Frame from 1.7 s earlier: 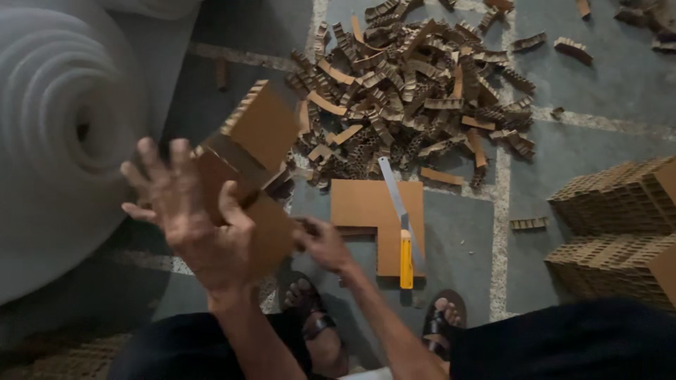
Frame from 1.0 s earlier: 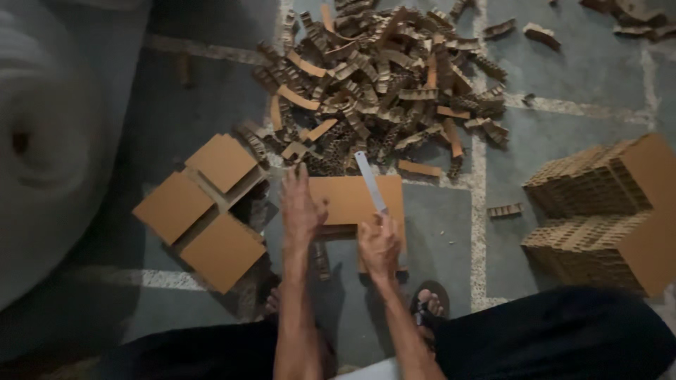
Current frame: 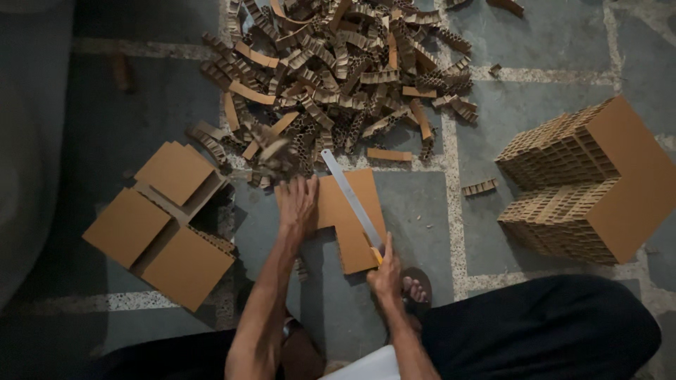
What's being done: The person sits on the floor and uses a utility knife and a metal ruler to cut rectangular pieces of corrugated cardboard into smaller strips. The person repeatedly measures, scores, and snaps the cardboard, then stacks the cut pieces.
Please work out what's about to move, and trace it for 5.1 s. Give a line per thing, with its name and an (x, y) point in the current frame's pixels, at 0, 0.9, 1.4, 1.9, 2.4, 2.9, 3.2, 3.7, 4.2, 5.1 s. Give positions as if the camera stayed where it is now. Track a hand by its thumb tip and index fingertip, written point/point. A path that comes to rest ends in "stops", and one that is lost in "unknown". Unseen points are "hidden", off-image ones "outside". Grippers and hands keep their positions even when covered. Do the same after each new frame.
yellow utility knife: (378, 256) (347, 193) (349, 197) (354, 211) (360, 234) (388, 231) (395, 231) (373, 252) stops
metal ruler: (353, 202) (353, 202) (353, 202) (353, 202) (353, 202) (380, 184) (375, 184) (367, 196) stops
L-shaped cardboard piece: (344, 205) (353, 195) (358, 200) (360, 201) (358, 200) (361, 193) stops
left hand: (309, 193)/(313, 170) (325, 225)/(322, 173) (326, 232)/(327, 178) (330, 231)/(329, 180) (326, 233)/(324, 181) (330, 216)/(337, 172) (352, 231)/(339, 174) (362, 224)/(339, 169) (362, 228)/(342, 173) (359, 231)/(343, 174)
right hand: (375, 265)/(391, 226) (344, 192)/(343, 177) (347, 197)/(347, 183) (352, 211)/(349, 200) (362, 241)/(359, 229) (384, 229)/(386, 221) (390, 227)/(395, 213) (367, 247)/(370, 235) stops

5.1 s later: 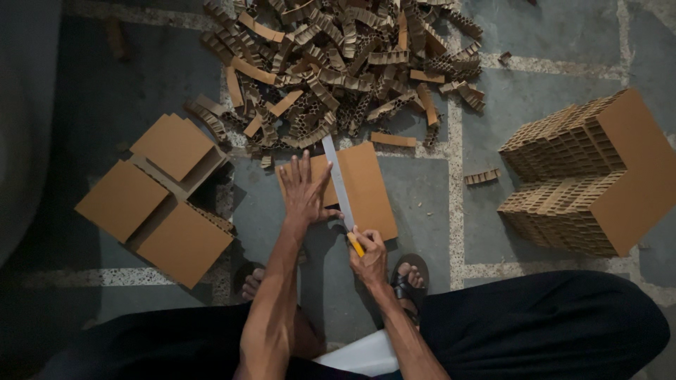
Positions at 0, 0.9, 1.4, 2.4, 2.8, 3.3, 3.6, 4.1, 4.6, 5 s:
yellow utility knife: (356, 245) (355, 246) (355, 246) (358, 248) (369, 252) (363, 251) (360, 252) (364, 247) stops
right hand: (350, 241)/(355, 225) (348, 241)/(353, 224) (348, 242)/(352, 223) (346, 241)/(350, 230) (347, 251)/(361, 244) (344, 250)/(356, 241) (342, 251)/(354, 247) (346, 245)/(355, 246) (344, 245)/(354, 247) (348, 245)/(359, 243)

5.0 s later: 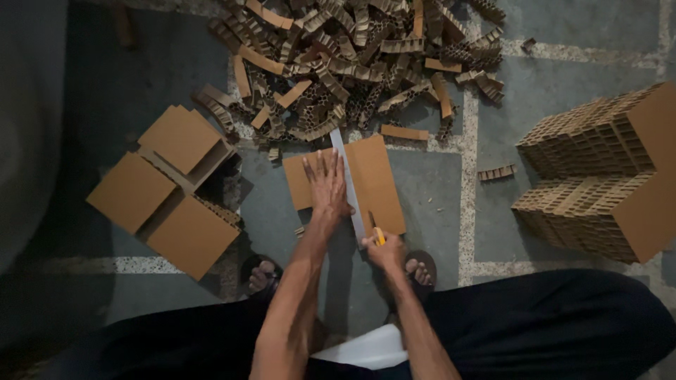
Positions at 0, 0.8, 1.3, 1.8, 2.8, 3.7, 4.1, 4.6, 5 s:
yellow utility knife: (378, 234) (356, 182) (354, 181) (354, 182) (381, 266) (393, 273) (379, 241) (407, 258) (416, 222)
metal ruler: (350, 187) (348, 193) (349, 195) (352, 198) (353, 196) (354, 193) (356, 190) (382, 180) (386, 181)
L-shaped cardboard piece: (358, 174) (355, 185) (355, 187) (356, 189) (360, 186) (362, 179) (366, 177) (364, 179) (368, 182)
left hand: (351, 214)/(338, 155) (348, 212)/(339, 163) (354, 222)/(341, 166) (353, 229)/(344, 173) (353, 224)/(340, 165) (355, 219)/(342, 160) (360, 218)/(345, 157) (332, 207)/(331, 152) (338, 210)/(337, 157)
right hand: (363, 234)/(374, 232) (355, 183)/(355, 170) (353, 179)/(353, 164) (350, 177)/(347, 165) (377, 262)/(375, 248) (386, 276)/(392, 260) (363, 239)/(378, 236) (394, 234)/(397, 240) (407, 222)/(422, 204)

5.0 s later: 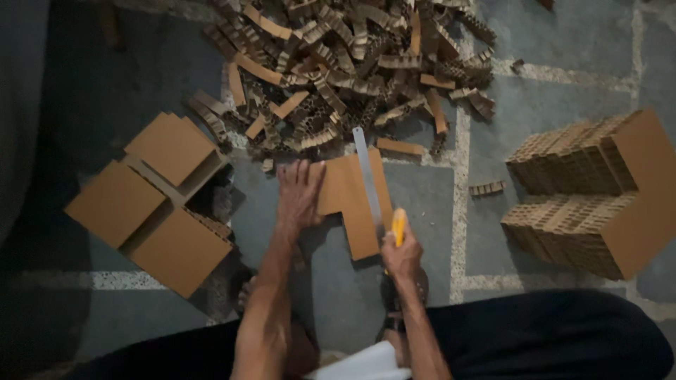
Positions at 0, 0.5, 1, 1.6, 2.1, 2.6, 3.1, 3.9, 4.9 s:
yellow utility knife: (398, 229) (356, 192) (356, 187) (374, 270) (372, 273) (371, 279) (380, 290) (353, 195) (362, 241)
right hand: (390, 229)/(404, 211) (355, 200)/(359, 179) (356, 196)/(353, 179) (375, 272)/(372, 261) (377, 290)/(368, 262) (367, 287)/(370, 260) (387, 310)/(386, 296) (353, 205)/(356, 179) (363, 251)/(359, 230)

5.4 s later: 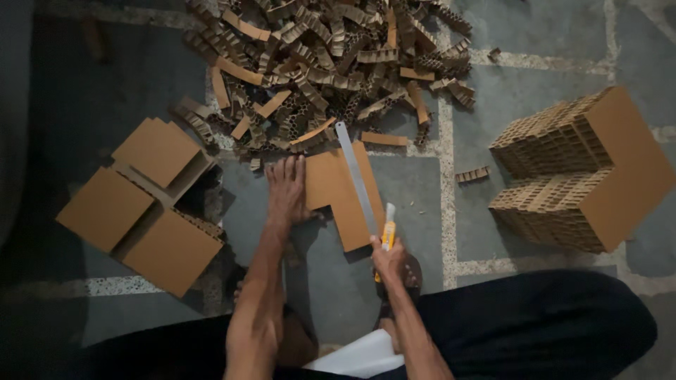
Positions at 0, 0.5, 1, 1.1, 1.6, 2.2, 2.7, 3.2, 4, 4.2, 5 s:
yellow utility knife: (387, 241) (386, 233) (374, 234) (375, 233) (380, 235) (376, 214) (367, 223) (366, 226) stops
metal ruler: (359, 183) (375, 155) (355, 169) (352, 167) (357, 167) (357, 165) (348, 171) (345, 172) stops
L-shaped cardboard piece: (339, 184) (325, 173) (328, 180) (327, 182) (330, 185) (333, 188) (334, 191) stops
left hand: (316, 204)/(299, 152) (341, 206)/(276, 173) (346, 236)/(295, 197) (339, 239)/(292, 202) (343, 259)/(337, 200) (352, 229)/(338, 192) (354, 215)/(336, 161) (350, 219)/(334, 166) (348, 221)/(332, 169) (349, 222)/(332, 170) (348, 222)/(339, 172)
right hand: (372, 234)/(384, 240) (372, 221)/(372, 218) (357, 218)/(358, 218) (360, 218)/(360, 217) (367, 218)/(368, 217) (363, 213)/(371, 207) (357, 223)/(364, 210) stops

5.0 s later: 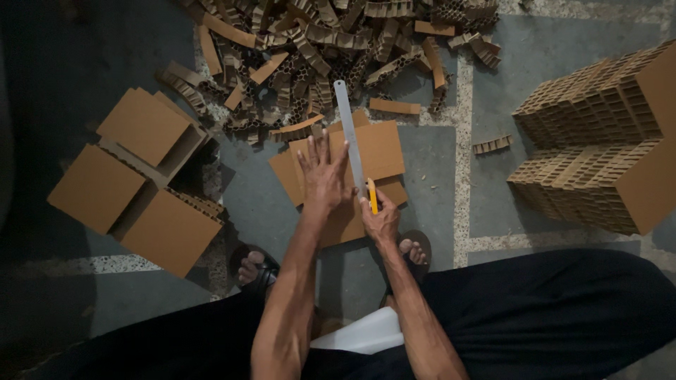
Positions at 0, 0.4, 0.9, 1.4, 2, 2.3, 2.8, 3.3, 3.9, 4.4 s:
yellow utility knife: (372, 197) (373, 199) (366, 169) (363, 169) (356, 170) (361, 199) (362, 197) (391, 181) (367, 160) (362, 156)
metal ruler: (351, 141) (348, 143) (347, 151) (348, 156) (345, 161) (343, 159) (346, 146) (372, 130) stops
L-shaped cardboard piece: (338, 164) (336, 166) (336, 171) (335, 173) (333, 177) (330, 174) (334, 161) stops
left hand: (356, 192)/(346, 139) (355, 194)/(342, 147) (349, 184)/(343, 142) (346, 187)/(344, 147) (340, 199)/(340, 154) (341, 194)/(338, 149) (347, 185)/(338, 139) (350, 245)/(344, 180) (346, 235)/(348, 179) (360, 244)/(348, 178)
right hand: (360, 193)/(368, 182) (359, 190)/(373, 177) (354, 167)/(367, 144) (360, 170)/(366, 143) (355, 172)/(355, 153) (361, 209)/(362, 184) (352, 193)/(365, 187) (379, 180)/(399, 163) (364, 161)/(368, 142) (359, 161)/(361, 145)

